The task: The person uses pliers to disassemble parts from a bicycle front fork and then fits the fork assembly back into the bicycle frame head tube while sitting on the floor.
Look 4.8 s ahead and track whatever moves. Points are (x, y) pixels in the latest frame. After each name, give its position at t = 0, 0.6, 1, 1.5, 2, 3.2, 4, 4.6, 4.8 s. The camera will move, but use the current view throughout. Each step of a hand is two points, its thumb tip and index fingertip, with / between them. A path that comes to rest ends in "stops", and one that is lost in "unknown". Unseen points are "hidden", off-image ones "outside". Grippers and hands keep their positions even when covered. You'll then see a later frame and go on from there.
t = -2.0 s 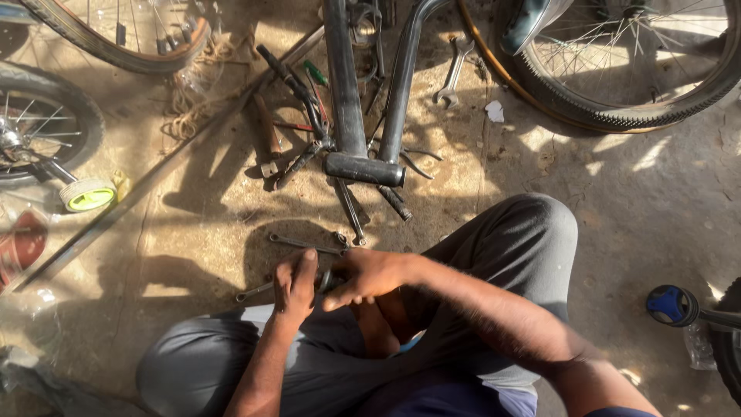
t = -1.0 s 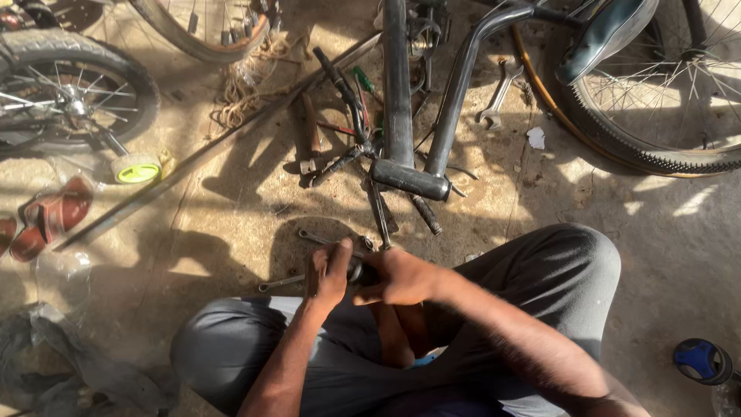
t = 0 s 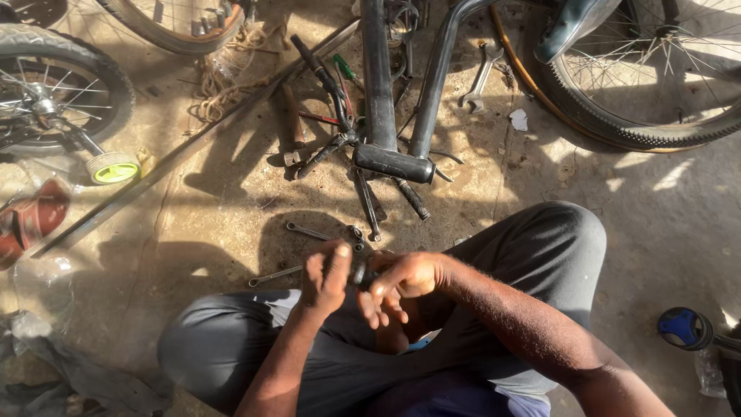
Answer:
dark cylindrical metal bicycle part with silver collar: (358, 273) (353, 260) (364, 243) (342, 253) (343, 265) (346, 266) (351, 258) stops
left hand: (342, 244)/(346, 270) (343, 230)/(341, 253) (352, 220)/(349, 251) (332, 225)/(326, 252) (324, 235)/(327, 260) (327, 237)/(327, 259) (331, 230)/(330, 255) stops
right hand: (379, 293)/(370, 309) (365, 283)/(366, 270) (374, 287)/(387, 266) (356, 283)/(363, 265) (345, 295)/(349, 276) (364, 254)/(356, 265) (378, 253)/(373, 255) (376, 265)/(376, 261) (375, 264)/(370, 260)

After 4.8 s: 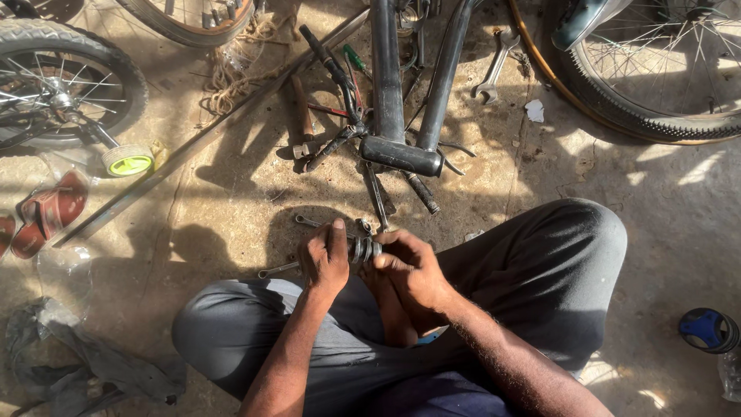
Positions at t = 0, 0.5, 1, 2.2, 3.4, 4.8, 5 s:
dark cylindrical metal bicycle part with silver collar: (358, 249) (361, 252) (359, 249) (365, 261) (345, 233) (339, 229) (346, 237)
left hand: (337, 222)/(341, 243) (341, 226)/(341, 245) (341, 225)/(340, 245) (350, 232)/(351, 252) (346, 223)/(341, 226) (336, 216)/(334, 223) (342, 221)/(339, 223)
right hand: (381, 254)/(376, 250) (388, 246)/(384, 245) (390, 258)/(380, 238) (384, 245)/(372, 252) (360, 214)/(349, 228) (366, 242)/(364, 230) (358, 228)/(346, 225)

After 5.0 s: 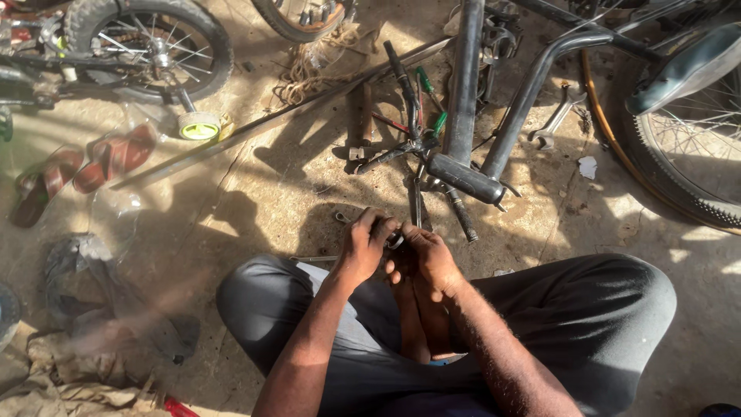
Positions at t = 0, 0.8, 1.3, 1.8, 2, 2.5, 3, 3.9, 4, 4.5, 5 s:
left hand: (393, 220)/(387, 222) (387, 217)/(382, 218) (387, 219)/(382, 223) (381, 217)/(378, 214) (384, 220)/(381, 215) (379, 228)/(376, 202) (396, 230)/(382, 199) (387, 230)/(374, 210) (390, 229)/(380, 207) (386, 225)/(375, 216) (389, 230)/(381, 213)
right hand: (405, 230)/(393, 225) (407, 243)/(408, 223) (409, 226)/(397, 224) (410, 239)/(408, 221) (396, 238)/(393, 220) (404, 238)/(396, 222) (409, 241)/(399, 231) (400, 242)/(402, 227) (417, 227)/(401, 226) (391, 250)/(402, 237) (406, 236)/(398, 217)

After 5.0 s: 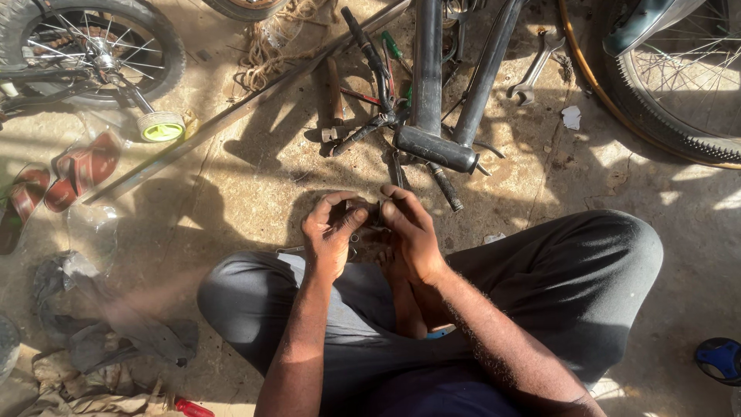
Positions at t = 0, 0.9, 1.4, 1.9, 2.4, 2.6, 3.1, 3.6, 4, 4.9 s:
left hand: (365, 214)/(356, 197) (353, 209)/(357, 196) (363, 212)/(361, 199) (355, 204)/(360, 210) (361, 213)/(358, 197) (359, 200)/(359, 201) (364, 215)/(362, 196) (359, 216)/(356, 205) (357, 210)/(357, 208) (358, 200)/(359, 198)
right hand: (381, 220)/(372, 200) (379, 210)/(368, 217) (380, 212)/(373, 217) (377, 219)/(376, 208) (381, 209)/(371, 219) (372, 226)/(374, 206) (377, 223)/(376, 210) (377, 209)/(369, 209) (368, 229)/(364, 219) (370, 237)/(372, 215)

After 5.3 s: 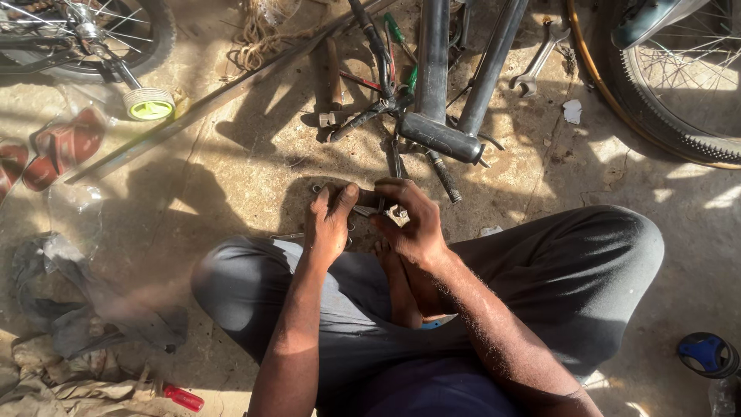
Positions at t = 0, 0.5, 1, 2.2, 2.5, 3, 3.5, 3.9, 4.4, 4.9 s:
dark cylindrical metal bicycle part with silver collar: (367, 199) (364, 200) (351, 216) (364, 209) (380, 241) (384, 248) (374, 244) (382, 246) (371, 232) (370, 219)
left hand: (354, 188)/(352, 199) (353, 190)/(349, 192) (332, 189)/(326, 191) (348, 206)/(342, 189) (378, 250)/(383, 230) (371, 242)/(365, 241) (367, 222)/(359, 228) (368, 247)/(365, 243) (359, 232)/(352, 231) (352, 218)/(347, 226)
right hand: (372, 217)/(378, 193) (375, 212)/(381, 193) (364, 228)/(371, 207) (370, 225)/(372, 201) (372, 273)/(364, 251) (380, 280)/(380, 275) (383, 257)/(383, 269) (391, 269)/(400, 263) (383, 221)/(380, 230) (394, 218)/(392, 210)

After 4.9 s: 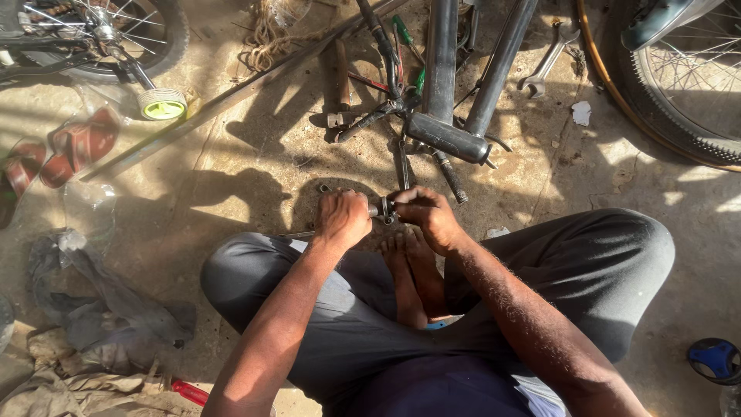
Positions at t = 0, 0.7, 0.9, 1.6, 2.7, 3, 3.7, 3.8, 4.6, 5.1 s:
dark cylindrical metal bicycle part with silver collar: (377, 210) (380, 211) (380, 210) (387, 228) (375, 227) (378, 224) (377, 211) (378, 208) (387, 228) (388, 221)
left hand: (359, 209)/(355, 216) (364, 219)/(358, 220) (368, 217)/(362, 214) (365, 227)/(360, 233) (352, 243)/(347, 247) (358, 220)/(358, 219) (358, 211)/(355, 211) (355, 212)/(355, 218) (380, 213)/(369, 215) (377, 210)/(368, 211)
right hand: (401, 208)/(400, 201) (397, 222)/(390, 201) (396, 212)/(396, 199) (386, 250)/(382, 233) (384, 242)/(378, 217) (379, 234)/(371, 216) (387, 212)/(388, 209) (379, 219)/(382, 208) (388, 243)/(382, 244) (386, 241)/(382, 231)

